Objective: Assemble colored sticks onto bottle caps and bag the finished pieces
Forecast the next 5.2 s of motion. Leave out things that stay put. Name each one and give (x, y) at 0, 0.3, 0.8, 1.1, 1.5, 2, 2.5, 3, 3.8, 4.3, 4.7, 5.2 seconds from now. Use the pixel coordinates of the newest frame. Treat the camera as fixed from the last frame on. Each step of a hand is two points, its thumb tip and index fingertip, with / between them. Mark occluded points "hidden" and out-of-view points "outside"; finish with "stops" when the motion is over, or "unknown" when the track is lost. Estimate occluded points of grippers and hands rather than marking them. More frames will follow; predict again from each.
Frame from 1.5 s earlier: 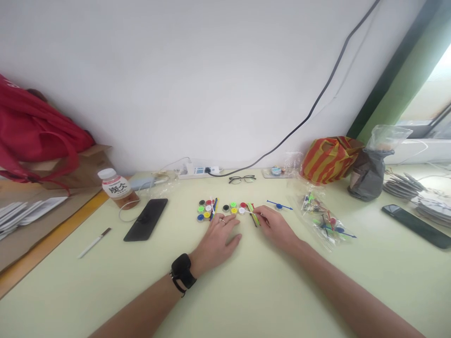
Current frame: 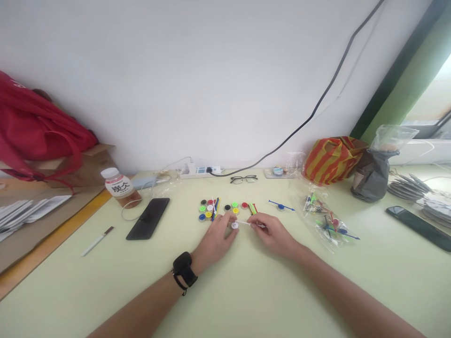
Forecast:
white cap: (235, 225) (236, 227) (239, 228) (241, 228) (242, 229) (243, 231) (246, 230) (243, 225) (246, 226) (259, 219) (268, 214) (278, 209)
white stick: (245, 223) (247, 220) (237, 229) (238, 230) (241, 230) (245, 230) (249, 237) (245, 228) (248, 229) (283, 207) (275, 206) (280, 209)
yellow cap: (236, 211) (236, 211) (236, 211) (236, 211) (236, 211) (236, 211) (236, 211) (236, 211) (236, 211) (236, 211) (241, 219) (241, 229)
left hand: (236, 229)/(239, 224) (241, 232)/(242, 225) (248, 233)/(246, 226) (248, 232)/(253, 225) (247, 233)/(249, 229) (248, 236)/(249, 234) (248, 233)/(246, 228) (243, 226)/(241, 220) (246, 231)/(245, 225) (235, 227)/(240, 213) (239, 232)/(246, 222) (239, 230)/(245, 229)
right hand: (254, 225)/(248, 227) (255, 217)/(255, 223) (249, 227)/(245, 226) (249, 229)/(246, 230) (250, 229)/(247, 231) (250, 229)/(250, 228) (257, 221)/(253, 222) (258, 222)/(273, 240) (247, 230)/(249, 234) (281, 205)/(284, 211) (281, 212)/(283, 216) (258, 228)/(250, 224)

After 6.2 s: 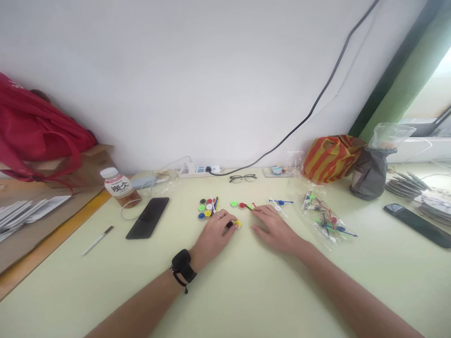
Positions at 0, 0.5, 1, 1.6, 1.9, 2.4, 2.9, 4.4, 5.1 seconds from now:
black cap: (230, 224) (230, 231) (232, 231) (237, 228) (238, 223) (240, 224) (241, 225) (237, 222) (241, 226)
black stick: hidden (253, 212) (252, 213) (250, 210) (250, 210) (250, 210) (250, 210) (245, 219) (245, 224)
yellow cap: (237, 224) (242, 222) (241, 218) stops
yellow stick: hidden hidden hidden (259, 212) (259, 213) (240, 227) (245, 226) hidden (261, 206)
left hand: (235, 225)/(238, 225) (238, 230)/(242, 222) (239, 234)/(247, 222) (242, 233)/(241, 228) (246, 232)/(243, 222) (248, 233)/(249, 222) (246, 230)/(252, 222) (246, 231)/(245, 219) (246, 232)/(250, 223)
right hand: (256, 227)/(249, 216) (258, 222)/(251, 211) (261, 215)/(256, 218) (264, 211)/(264, 211) (256, 213)/(253, 216) (247, 226)/(245, 222) (247, 227)/(246, 226) (255, 218)/(251, 217) (250, 226)/(245, 223)

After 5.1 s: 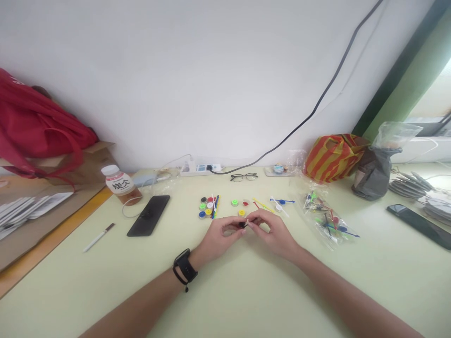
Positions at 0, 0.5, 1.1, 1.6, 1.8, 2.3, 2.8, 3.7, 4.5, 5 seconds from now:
left hand: (247, 231)/(251, 222) (246, 231)/(249, 223) (246, 228)/(250, 226) (243, 230)/(243, 220) stops
right hand: (251, 225)/(246, 222) (251, 226)/(248, 221) (251, 224)/(248, 217) (254, 221)/(250, 206) (254, 223)/(248, 209) (252, 223)/(267, 240) (248, 227)/(249, 228) (249, 230)/(249, 230) (251, 224)/(267, 238) (250, 229)/(246, 209)

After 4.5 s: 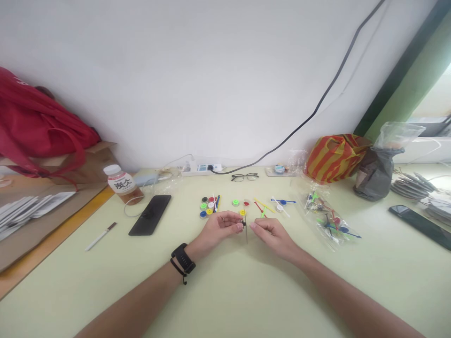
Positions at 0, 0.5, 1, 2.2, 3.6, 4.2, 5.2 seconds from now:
black cap: (244, 223) (245, 224) (245, 224) (284, 213) hidden hidden (281, 209)
black stick: (246, 228) (246, 226) (246, 228) (282, 209) hidden hidden (282, 207)
yellow cap: (242, 213) (242, 213) (242, 213) (244, 216) (240, 227) (238, 220) (240, 227)
yellow stick: (265, 207) (265, 207) (265, 207) (265, 207) (257, 208) (241, 222) (241, 226)
left hand: (244, 227)/(244, 220) (243, 228)/(244, 220) (244, 227)/(244, 221) (244, 236)/(249, 216) (245, 231)/(245, 228) (245, 229)/(243, 218) (247, 233)/(244, 231)
right hand: (251, 224)/(268, 238) (251, 229)/(247, 209) (248, 227)/(255, 236) (284, 215)/(287, 220) (259, 214)/(256, 211) (256, 218)/(254, 213) unknown

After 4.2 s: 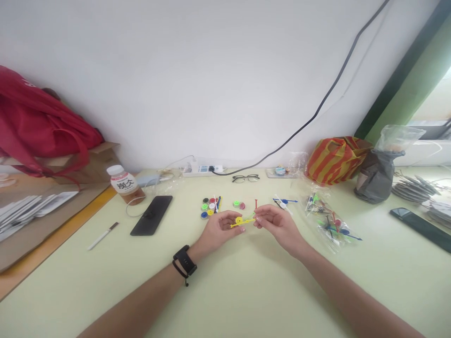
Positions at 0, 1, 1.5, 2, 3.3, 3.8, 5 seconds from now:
yellow cap: (239, 221) (241, 229) (241, 228) (239, 224) (244, 225) (247, 228) hidden
yellow stick: (242, 223) (244, 228) (243, 229) (241, 225) (245, 230) (248, 234) hidden
left hand: (246, 230)/(244, 219) (247, 234)/(245, 232) (246, 233)/(245, 229) (245, 228)/(244, 227) (243, 225)/(242, 220) (246, 233)/(245, 227) (242, 231)/(250, 227)

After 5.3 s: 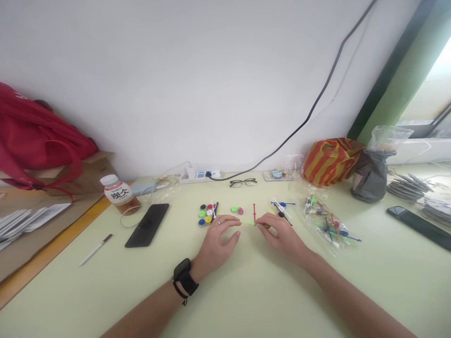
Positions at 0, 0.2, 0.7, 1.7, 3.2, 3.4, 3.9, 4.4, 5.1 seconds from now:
red stick: (254, 215) (254, 215) (254, 215) (254, 215) (249, 224) (249, 224) (246, 224) (256, 216) (256, 213)
green stick: (255, 223) (255, 220) (256, 218) (257, 211) hidden hidden hidden hidden hidden
left hand: (238, 232)/(243, 226) (236, 232)/(241, 225) (242, 242)/(246, 231) (242, 243)/(246, 231) (250, 256)/(258, 233) (250, 256)/(260, 234) (249, 254)/(255, 243) (248, 251)/(254, 233) (242, 240)/(247, 242)
right hand: (261, 227)/(255, 228) (265, 222)/(258, 224) (262, 225)/(255, 228) (263, 224)/(259, 220) (260, 228)/(257, 225) (260, 228)/(256, 227) (262, 225)/(260, 225) (265, 220)/(269, 235) (250, 238)/(243, 219)

